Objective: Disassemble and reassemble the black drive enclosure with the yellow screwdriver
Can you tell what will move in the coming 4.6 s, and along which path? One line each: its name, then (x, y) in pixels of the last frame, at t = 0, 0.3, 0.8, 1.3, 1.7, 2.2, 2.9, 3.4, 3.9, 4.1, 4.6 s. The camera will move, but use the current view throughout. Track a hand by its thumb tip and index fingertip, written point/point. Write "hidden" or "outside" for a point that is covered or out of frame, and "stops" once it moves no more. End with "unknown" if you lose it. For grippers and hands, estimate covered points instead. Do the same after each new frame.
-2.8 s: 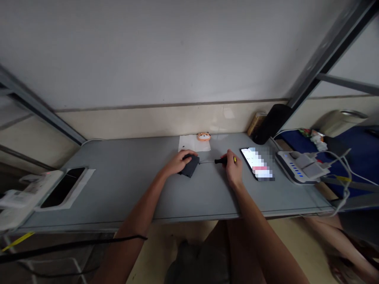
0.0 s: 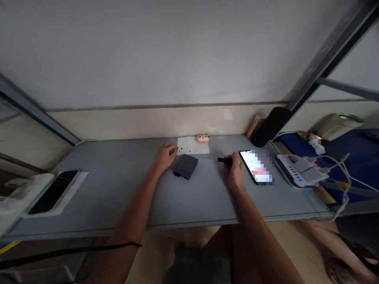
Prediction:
yellow and black screwdriver: (223, 160) (224, 160) (226, 163) (219, 177) (205, 176) (216, 171) (215, 172) (203, 145) (202, 152) (205, 150) (216, 143)
black drive enclosure body: (185, 167) (187, 167) (192, 168) (196, 167) (196, 165) (190, 165) (189, 164) (192, 167) (193, 167) (192, 166) (189, 165)
dark enclosure cover: (186, 166) (187, 166) (192, 166) (198, 165) (199, 163) (205, 163) (208, 163) stops
left hand: (177, 150)/(179, 150) (186, 163)/(187, 156) (189, 164)/(188, 159) (193, 176)/(193, 160) (195, 177)/(196, 158) (190, 177)/(194, 156) (187, 173)/(188, 156) (194, 169)/(198, 157) (191, 166)/(194, 162) (190, 162)/(192, 167) (194, 147)/(196, 150)
right hand: (233, 149)/(225, 159) (234, 149)/(226, 158) (236, 151)/(228, 162) (221, 169)/(216, 179) (206, 173)/(202, 180) (221, 167)/(215, 174) (222, 166)/(216, 174) (197, 136)/(203, 149) (205, 137)/(204, 152) (210, 134)/(207, 148) (222, 133)/(219, 139)

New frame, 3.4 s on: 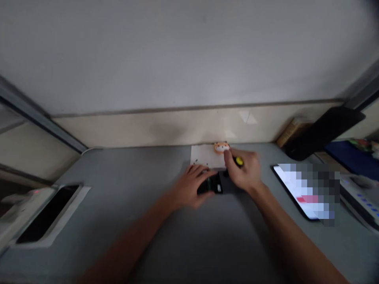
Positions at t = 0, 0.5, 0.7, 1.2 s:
yellow and black screwdriver: (232, 162) (231, 171) (233, 167) (244, 155)
left hand: (215, 189)/(219, 172) (211, 184)/(214, 179) (209, 180)/(211, 185) (213, 158)/(214, 162)
right hand: (224, 149)/(232, 168) (236, 151)/(232, 171) (239, 146)/(234, 164) (251, 142)/(248, 151)

